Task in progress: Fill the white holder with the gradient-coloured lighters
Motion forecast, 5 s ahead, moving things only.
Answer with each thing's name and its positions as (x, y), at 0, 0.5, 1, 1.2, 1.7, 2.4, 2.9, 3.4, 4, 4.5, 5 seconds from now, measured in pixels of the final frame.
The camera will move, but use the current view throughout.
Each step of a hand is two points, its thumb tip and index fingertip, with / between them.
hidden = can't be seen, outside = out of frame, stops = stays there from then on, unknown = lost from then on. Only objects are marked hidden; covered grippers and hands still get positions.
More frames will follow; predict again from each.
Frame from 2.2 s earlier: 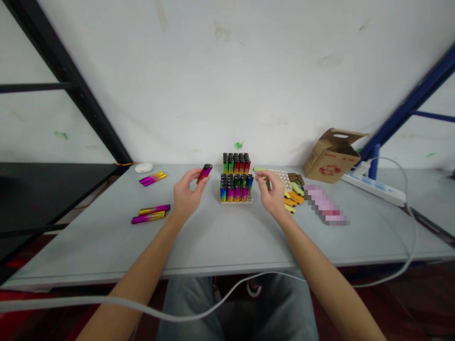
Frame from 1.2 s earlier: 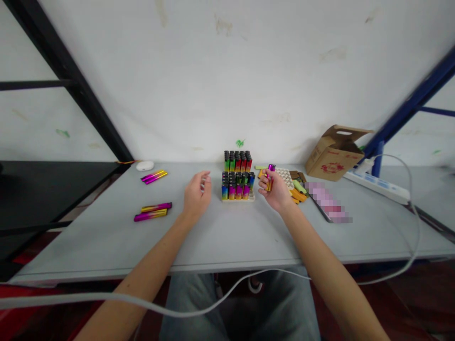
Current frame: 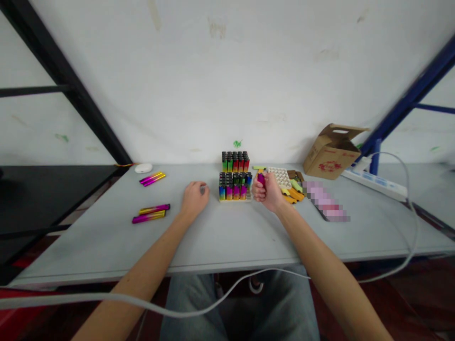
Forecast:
purple-gold gradient lighter: (261, 182) (259, 183) (259, 183) (259, 183) (262, 180) (264, 179) (253, 189) stops
left hand: (206, 187)/(207, 186) (207, 187)/(208, 186) (208, 187)/(208, 187) (208, 187)/(208, 186) (208, 186)/(209, 186) (208, 187)/(208, 187) (209, 187)/(209, 186) (209, 187)/(209, 186) (222, 192)/(224, 185) (217, 186)/(212, 172) (229, 197)/(222, 182)
right hand: (260, 173)/(263, 185) (258, 174)/(260, 187) (258, 173)/(260, 187) (258, 172)/(260, 187) (262, 174)/(256, 172) (263, 168)/(253, 175) (250, 190)/(250, 192) (249, 196)/(247, 191) (248, 196)/(248, 191) (248, 194)/(249, 193) (235, 203)/(232, 192)

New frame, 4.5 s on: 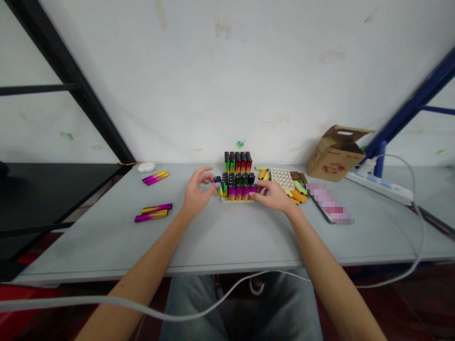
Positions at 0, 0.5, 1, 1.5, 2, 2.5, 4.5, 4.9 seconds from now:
blue gradient lighter: (219, 187) (231, 192) (266, 171) (258, 180) (255, 185) (255, 184) hidden hidden
left hand: (220, 186)/(215, 172) (232, 197)/(225, 182) (213, 185)/(214, 176) (213, 190)/(213, 185) (211, 189)/(214, 185) (212, 189)/(215, 186) (206, 200)/(211, 185) (225, 204)/(221, 177)
right hand: (250, 195)/(251, 194) (238, 204)/(234, 192) (259, 174)/(258, 168) (255, 185)/(254, 181) (259, 188)/(252, 184) (260, 187)/(254, 179) (246, 210)/(253, 190) (244, 204)/(246, 180)

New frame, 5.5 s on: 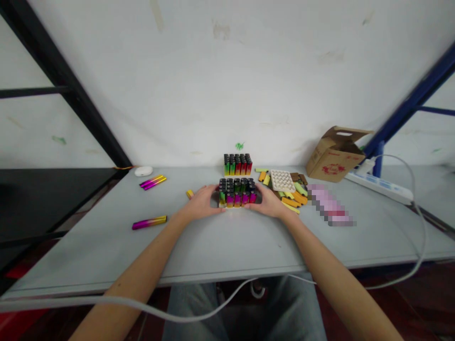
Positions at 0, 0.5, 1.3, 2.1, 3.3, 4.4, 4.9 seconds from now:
purple-gold gradient lighter: (190, 194) (190, 194) (190, 194) (197, 196) (208, 170) (267, 181) (267, 183)
left hand: (224, 210)/(222, 187) (224, 210)/(222, 187) (228, 206)/(221, 187) (194, 200)/(201, 195) (210, 176)/(207, 165) (191, 179)/(194, 181) (200, 187)/(202, 188)
right hand: (244, 207)/(246, 184) (245, 208)/(247, 183) (242, 207)/(245, 186) (242, 202)/(244, 184) (262, 183)/(260, 170) (263, 181)/(260, 175) (263, 184)/(263, 178)

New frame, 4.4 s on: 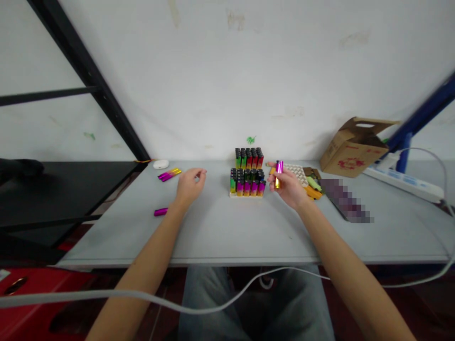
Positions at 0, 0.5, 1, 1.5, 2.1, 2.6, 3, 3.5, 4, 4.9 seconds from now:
purple-gold gradient lighter: (279, 174) (279, 176) (292, 174) (303, 169) (280, 179) (284, 177) (281, 178) (282, 179) (276, 181) (275, 182)
left hand: (204, 172)/(206, 174) (212, 179)/(213, 181) (211, 180)/(214, 181) (212, 179)/(211, 171) (215, 183)/(216, 182) stops
right hand: (274, 174)/(271, 168) (274, 177)/(274, 171) (280, 173)/(286, 171) (298, 160)/(299, 168) (275, 169)/(269, 171) (287, 163)/(280, 177) (281, 166)/(278, 179) (282, 167)/(282, 182) (274, 172)/(277, 183) (273, 173)/(275, 183)

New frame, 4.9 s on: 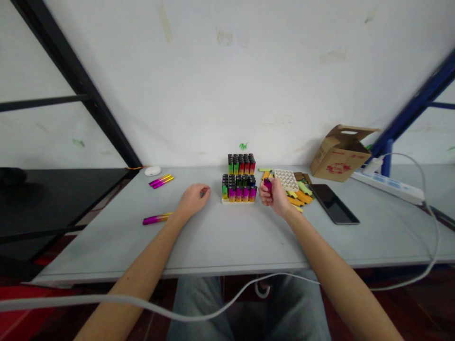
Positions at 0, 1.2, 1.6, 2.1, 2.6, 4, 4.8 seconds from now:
purple-gold gradient lighter: (267, 188) (253, 196) (235, 204) (216, 189) (211, 191) (223, 194) (224, 194)
left hand: (209, 191)/(210, 191) (237, 204)/(236, 199) (236, 208)/(236, 204) (222, 192)/(212, 196) (216, 189)/(215, 197) (224, 196)/(220, 183) (224, 197)/(219, 181)
right hand: (266, 179)/(268, 189) (248, 196)/(249, 193) (239, 208)/(239, 203) (263, 182)/(260, 193) (260, 185)/(260, 195) (258, 186)/(262, 198) (345, 207)/(340, 203)

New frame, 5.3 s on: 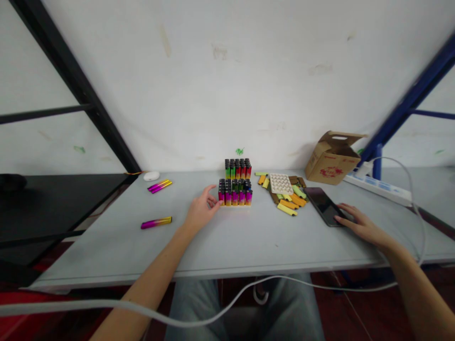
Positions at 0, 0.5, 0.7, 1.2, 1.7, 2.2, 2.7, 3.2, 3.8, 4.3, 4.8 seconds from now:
purple-gold gradient lighter: (156, 223) (156, 223) (156, 223) (156, 223) (165, 220) (221, 206) (257, 191) (267, 187) (267, 185) (285, 180) (294, 182)
left hand: (221, 202)/(217, 187) (221, 202)/(218, 187) (222, 203)/(217, 188) (223, 208)/(219, 195) (167, 222)/(169, 221) (223, 207)/(226, 203) (257, 203)/(262, 205) (204, 185)/(207, 182) (208, 192)/(212, 191) stops
right hand: (337, 217)/(335, 208) (340, 198)/(334, 197) (283, 188)/(277, 182) (248, 204)/(249, 185) (245, 212)/(249, 184) (260, 191)/(254, 189) (257, 190)/(256, 201) (265, 185)/(263, 184) (261, 183)/(263, 187) (287, 171)/(280, 178) (297, 172)/(295, 183)

